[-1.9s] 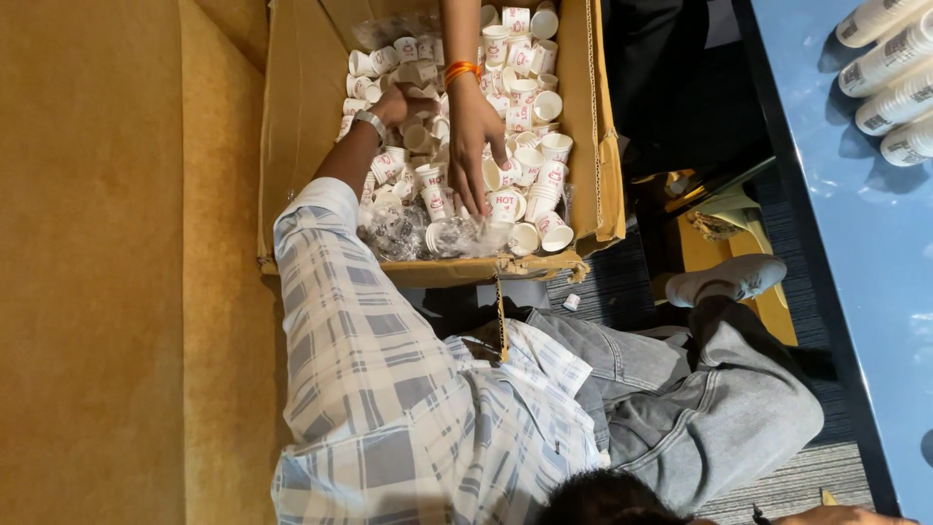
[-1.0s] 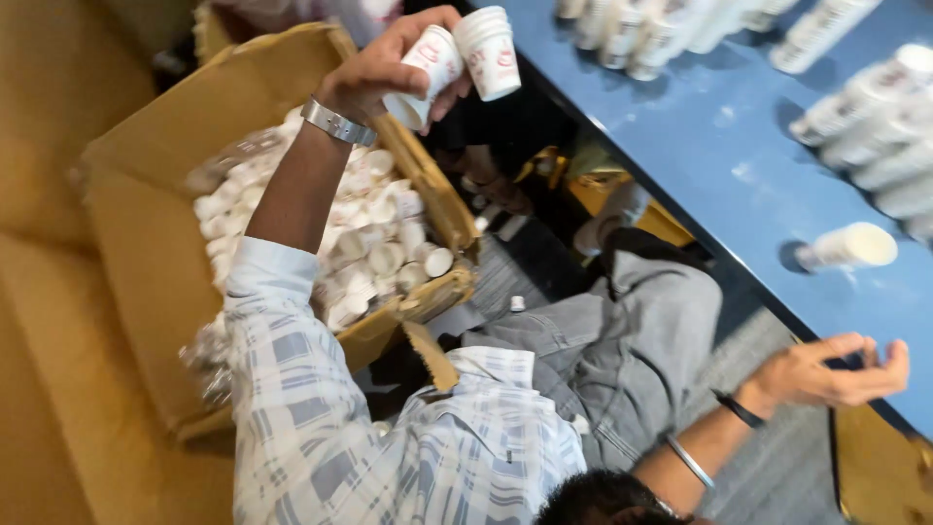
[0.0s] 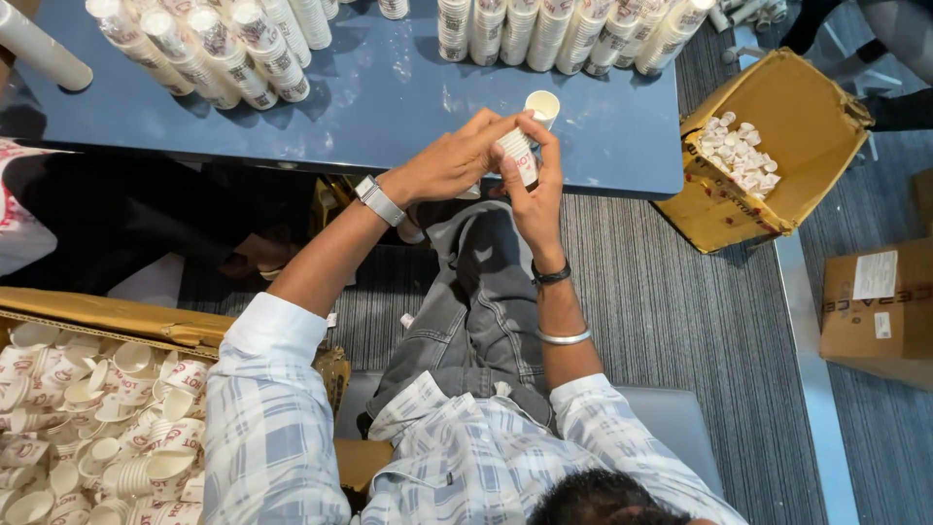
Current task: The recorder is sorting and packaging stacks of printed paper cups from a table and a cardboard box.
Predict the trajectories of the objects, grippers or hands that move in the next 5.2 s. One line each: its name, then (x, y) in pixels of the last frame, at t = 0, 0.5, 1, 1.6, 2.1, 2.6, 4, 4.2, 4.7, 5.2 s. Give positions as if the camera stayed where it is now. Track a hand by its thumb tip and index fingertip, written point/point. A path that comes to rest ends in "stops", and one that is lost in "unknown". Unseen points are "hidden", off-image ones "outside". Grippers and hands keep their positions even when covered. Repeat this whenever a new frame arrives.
small bunch of printed paper cups: (515, 156) (487, 155) (499, 148) (508, 142) (508, 122) (457, 98) (476, 102) (468, 99) stops
left hand: (500, 148)/(524, 114) (433, 75)/(472, 80) (466, 116)/(492, 118) (479, 127)/(508, 120) (503, 119)/(514, 88) (441, 66)/(475, 56) (474, 96)/(488, 85) (468, 84)/(482, 74) stops
right hand: (503, 156)/(518, 121) (480, 172)/(494, 132) (494, 159)/(515, 121) (499, 161)/(528, 121) (506, 141)/(550, 101) (485, 86)/(487, 55) (496, 107)/(499, 106) (557, 78)/(559, 76) (501, 109)/(498, 98) (556, 66)/(556, 64)

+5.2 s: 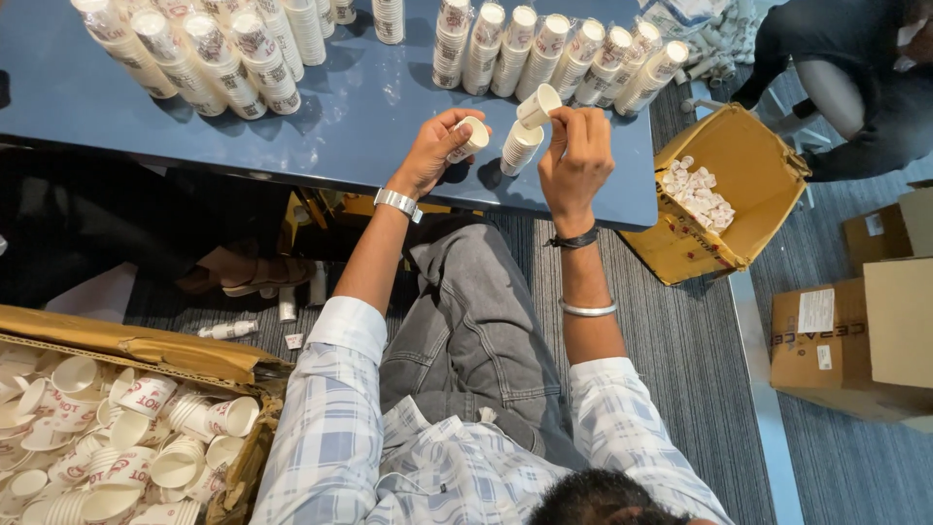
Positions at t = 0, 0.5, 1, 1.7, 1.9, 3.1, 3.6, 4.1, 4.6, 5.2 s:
right hand: (553, 116)/(554, 115) (513, 141)/(512, 132) (489, 149)/(491, 145) (546, 128)/(545, 123) (518, 137)/(520, 129) (487, 154)/(491, 151) (550, 119)/(550, 115) (492, 154)/(492, 149) (552, 124)/(551, 112) (495, 146)/(495, 139)

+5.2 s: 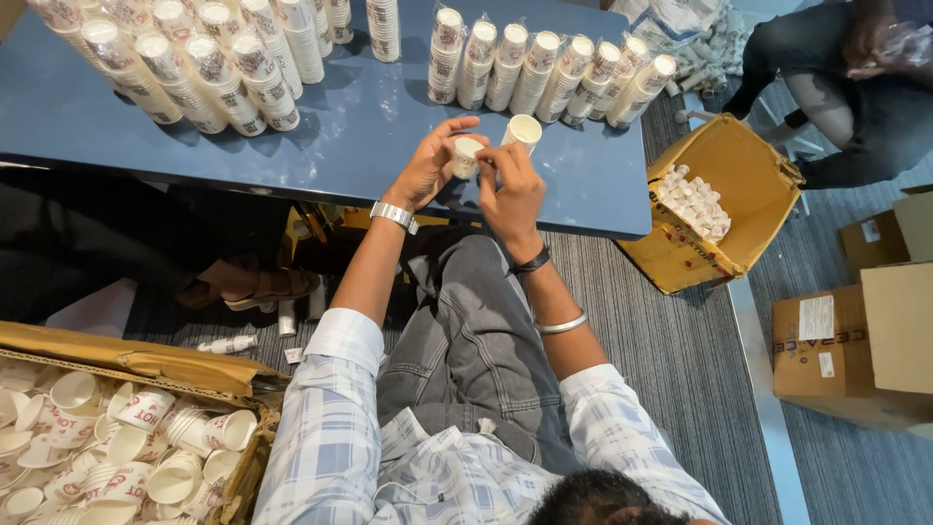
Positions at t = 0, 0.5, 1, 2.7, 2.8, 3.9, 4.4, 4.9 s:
small bunch of printed paper cups: hidden hidden hidden hidden outside (529, 246) (463, 186) (473, 198)
left hand: (448, 141)/(476, 124) (438, 128)/(467, 115) (440, 116)/(466, 114) outside outside (548, 242)/(535, 243) (450, 148)/(467, 159) (461, 153)/(484, 170)
right hand: (484, 159)/(484, 152) (532, 125)/(546, 96) (536, 144)/(563, 112) unknown

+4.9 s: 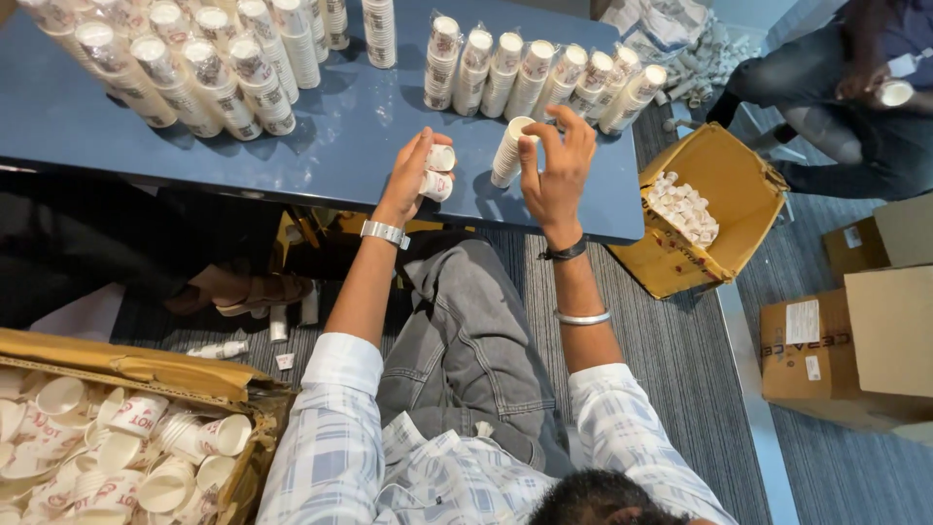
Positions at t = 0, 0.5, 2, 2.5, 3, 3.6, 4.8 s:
tall stack of printed paper cups: (510, 152) (510, 152) (510, 152) (510, 152) (511, 154) (524, 173) (505, 153)
small bunch of printed paper cups: (437, 172) (442, 183) (431, 185) (549, 100) hidden hidden hidden
left hand: (425, 128)/(448, 146) (421, 141)/(460, 154) (380, 131)/(438, 132) (471, 160)/(460, 137) (507, 198)/(493, 158) (488, 184)/(497, 124) (136, 416)/(103, 441)
right hand: (522, 136)/(528, 130) (439, 181)/(462, 173) (447, 192)/(453, 179) (557, 113)/(552, 108) (535, 133)/(536, 126) (551, 174)/(518, 149) (525, 167)/(477, 156)

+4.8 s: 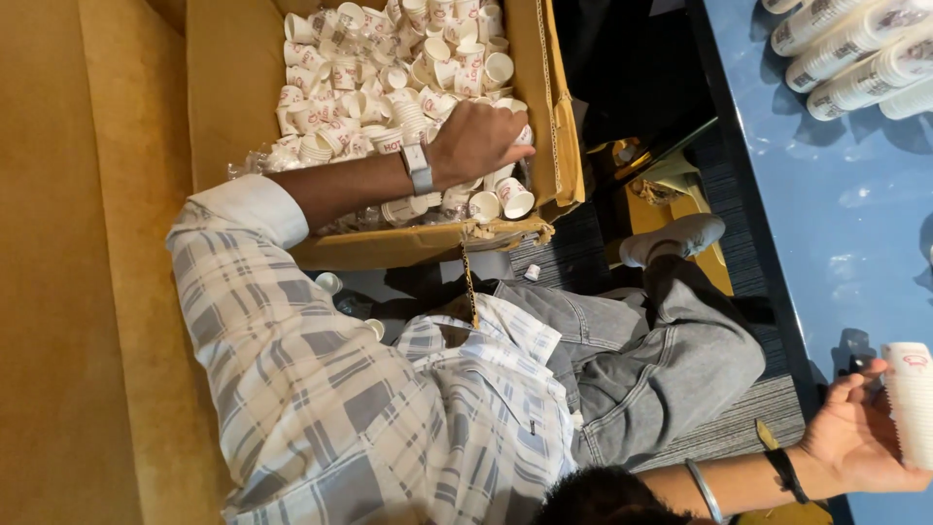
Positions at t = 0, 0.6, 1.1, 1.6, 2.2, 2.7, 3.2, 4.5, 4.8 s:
tall stack of printed paper cups: (913, 404) (917, 404) (918, 423) (892, 448) (887, 449) (882, 450) (836, 406) (839, 407) (844, 409)
clear plastic sleeve: hidden (500, 128) hidden hidden (869, 293) (866, 298) (903, 331) (905, 343) (876, 301)
left hand: (526, 155)/(506, 141) (485, 87)/(480, 88) unknown
right hand: outside/(916, 378) outside/(920, 383) outside/(932, 412) (890, 477)/(923, 448) (881, 474)/(919, 448) (880, 475)/(913, 446) (860, 446)/(867, 396) (835, 430)/(869, 404) (838, 427)/(871, 405)

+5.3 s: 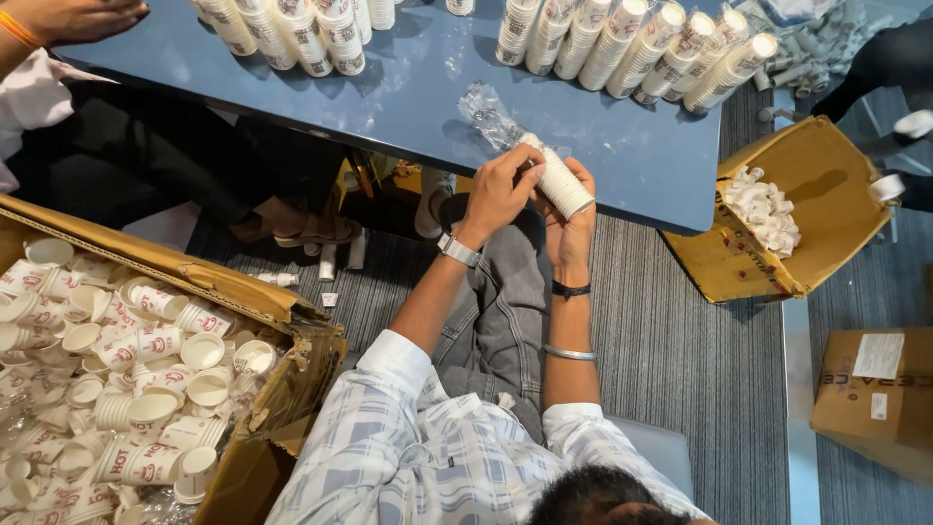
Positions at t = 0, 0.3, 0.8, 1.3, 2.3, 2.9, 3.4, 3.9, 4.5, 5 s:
tall stack of printed paper cups: (555, 178) (543, 183) (550, 180) (549, 171) (571, 160) (563, 169) (579, 139) (572, 148) (572, 122) (486, 18)
clear plastic sleeve: (493, 120) (498, 113) (522, 121) (541, 126) (571, 156) (566, 169) (581, 136) (572, 148) (572, 122) (486, 18)
left hand: (540, 167)/(538, 160) (533, 165)/(532, 159) (545, 161)/(542, 155) (555, 188)/(552, 181) (572, 229)/(572, 219) (563, 201)/(563, 134) (571, 180)/(561, 134) (565, 137)/(558, 125) (578, 150)/(554, 113) (497, 45)/(470, 25)
right hand: (564, 185)/(568, 160) (550, 191)/(555, 155) (555, 191)/(561, 168) (548, 189)/(569, 154) (584, 192)/(593, 186) (596, 176)/(611, 149) (557, 165)/(595, 138) (596, 164)/(614, 123) (550, 154)/(580, 133) (558, 156)/(567, 145)

